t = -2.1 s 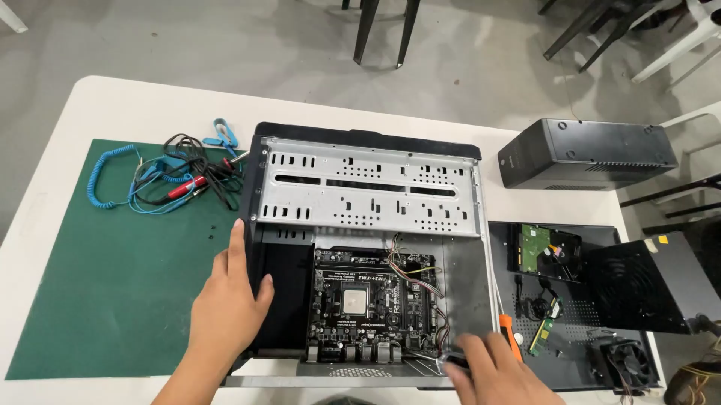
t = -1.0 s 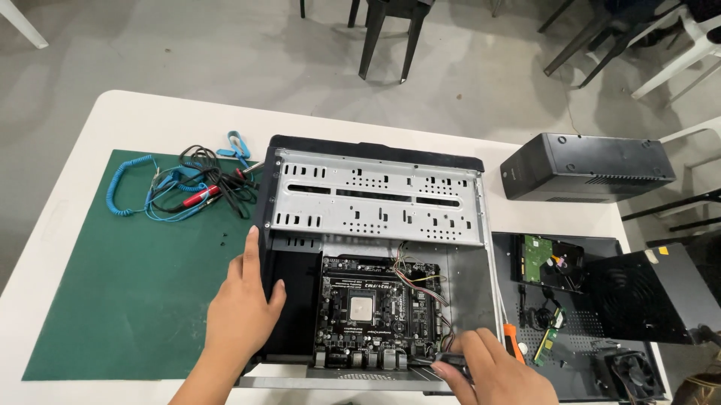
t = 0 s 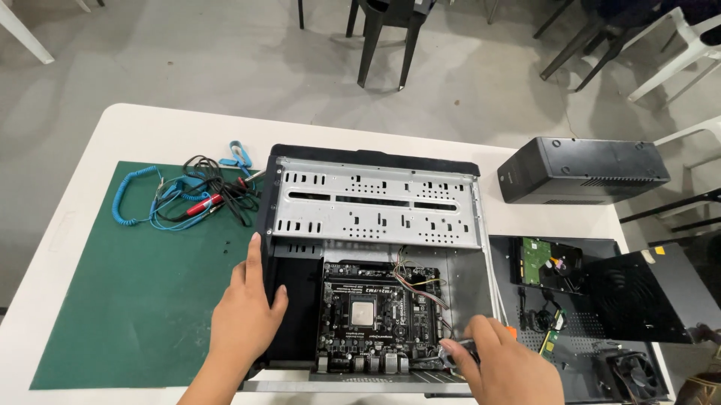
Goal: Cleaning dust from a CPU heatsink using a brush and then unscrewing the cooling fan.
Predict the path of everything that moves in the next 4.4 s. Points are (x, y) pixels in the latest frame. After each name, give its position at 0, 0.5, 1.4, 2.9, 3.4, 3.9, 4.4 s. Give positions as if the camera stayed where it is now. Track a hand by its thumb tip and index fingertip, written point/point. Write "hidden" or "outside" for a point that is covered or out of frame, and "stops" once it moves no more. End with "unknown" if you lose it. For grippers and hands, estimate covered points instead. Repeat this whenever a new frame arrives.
right hand: (450, 343)/(479, 348) (446, 347)/(451, 353) (446, 352)/(457, 355) (439, 365)/(449, 353) (436, 355)/(436, 335) (445, 351)/(478, 353) (454, 353)/(469, 344)

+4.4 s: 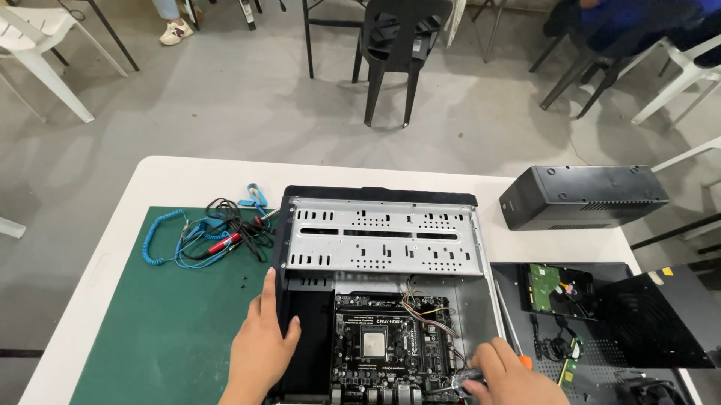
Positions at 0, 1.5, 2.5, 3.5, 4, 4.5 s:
right hand: (466, 381)/(481, 371) (452, 392)/(468, 377) (432, 384)/(446, 370) (444, 384)/(462, 360) (445, 375)/(467, 363) (457, 379)/(464, 366)

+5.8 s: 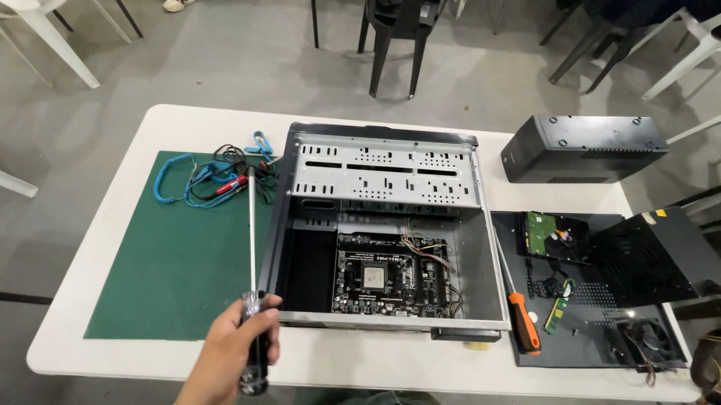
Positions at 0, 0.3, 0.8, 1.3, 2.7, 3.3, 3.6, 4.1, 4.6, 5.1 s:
screwdriver with black and clear handle: (254, 281) (225, 274) (256, 258) (270, 253) hidden hidden (257, 274) stops
open computer case: (385, 227) (385, 227) (385, 227) (385, 227) (387, 226) (385, 224) (382, 203) (394, 179) stops
blue and yellow paintbrush: (478, 345) (478, 345) (478, 345) hidden (466, 301) (486, 322) (648, 368) (635, 347) (656, 345) (510, 363)
CPU heatsink with black fan: (643, 340) (643, 340) (643, 340) (643, 340) (643, 340) (643, 340) (643, 340) (635, 350) (640, 358) (501, 374)
left hand: (274, 312)/(279, 301) (230, 295)/(234, 297) (250, 293)/(239, 282) (269, 295)/(252, 278) (416, 320)/(396, 327) (412, 309)/(391, 325) (402, 280)/(384, 295) (428, 261)/(422, 250) (461, 357)/(462, 331) (430, 368)/(425, 330)

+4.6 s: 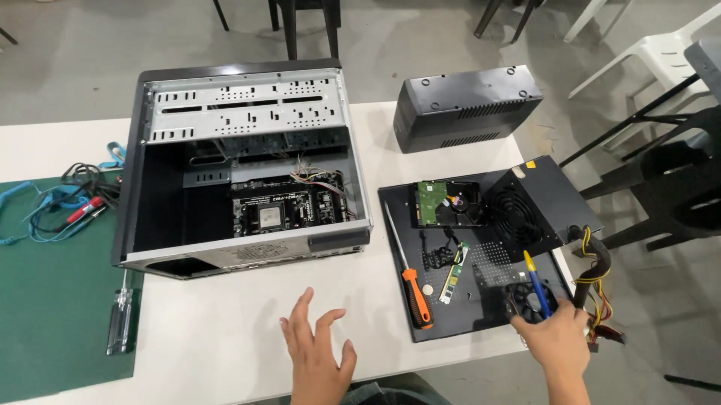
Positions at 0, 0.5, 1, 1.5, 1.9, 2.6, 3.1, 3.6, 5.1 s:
blue and yellow paintbrush: (540, 290) (398, 337) (278, 335) (306, 314) (291, 338) (298, 319) (313, 312) (302, 316) (306, 317)
CPU heatsink with black fan: (532, 304) (390, 350) (276, 339) (267, 327) (264, 326) (275, 325) (276, 326) (277, 325) (282, 344)
left hand: (345, 342)/(344, 315) (316, 360)/(306, 322) (277, 380)/(274, 314) (272, 362)/(268, 305) (274, 359)/(263, 300) (276, 357)/(267, 304) (278, 354)/(266, 302) (278, 354)/(267, 301) (290, 365)/(275, 329)
right hand: (516, 318)/(561, 304) (394, 382)/(404, 321) (293, 365)/(278, 319) (288, 302)/(285, 313) (271, 326)/(274, 327) (272, 325)/(280, 334) (294, 326)/(293, 321) (286, 341)/(283, 328) (264, 340)/(270, 330)

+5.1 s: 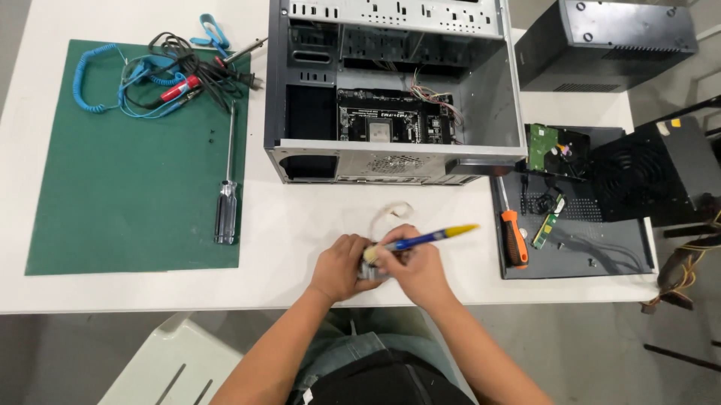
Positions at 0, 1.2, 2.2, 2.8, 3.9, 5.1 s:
blue and yellow paintbrush: (417, 241) (418, 251) (496, 267) (597, 297) (629, 165) (584, 265)
CPU heatsink with black fan: (375, 263) (383, 246) (384, 243) (410, 271) (431, 198) (437, 191)
left hand: (382, 284)/(366, 249) (383, 266)/(365, 238) (385, 261)/(374, 232) (392, 241)/(403, 209) (419, 171)/(414, 165) (406, 176)/(416, 177)
right hand: (375, 256)/(381, 247) (407, 246)/(404, 237) (437, 249)/(441, 241) (480, 275)/(485, 274) (534, 169)/(521, 172) (502, 232)/(496, 231)

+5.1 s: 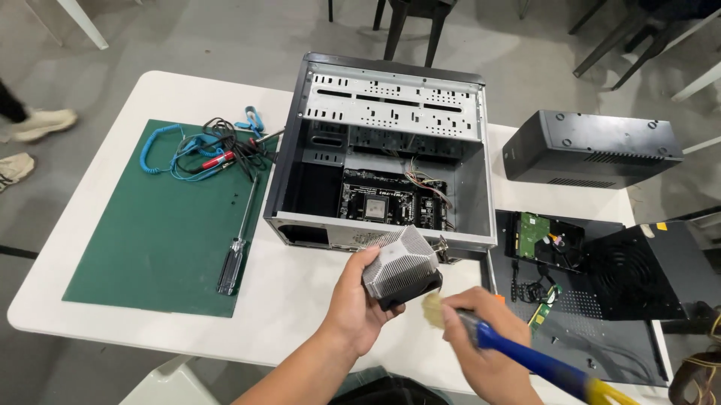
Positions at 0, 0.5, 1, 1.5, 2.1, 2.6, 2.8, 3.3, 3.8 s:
blue and yellow paintbrush: (520, 354) (464, 359) (509, 361) (461, 360) (477, 362) (451, 367) (435, 369) (445, 363) (475, 354)
CPU heatsink with black fan: (402, 267) (403, 265) (413, 266) (408, 277) (401, 278) (401, 284) (400, 280) (397, 276) (397, 269)
left hand: (374, 251)/(387, 252) (374, 249)/(391, 251) (387, 254)/(390, 260) (393, 263)/(393, 252) (377, 264)/(380, 259) (374, 266)/(380, 262) (375, 269)/(376, 263) (377, 267)/(376, 267) (373, 267)/(371, 265)
right hand: (448, 312)/(445, 310) (424, 316)/(427, 301) (443, 319)/(444, 324) (435, 317)/(435, 312) (421, 324)/(423, 323) (408, 331)/(409, 326) (403, 334)/(405, 332) (414, 322)/(410, 311) (423, 308)/(418, 299)

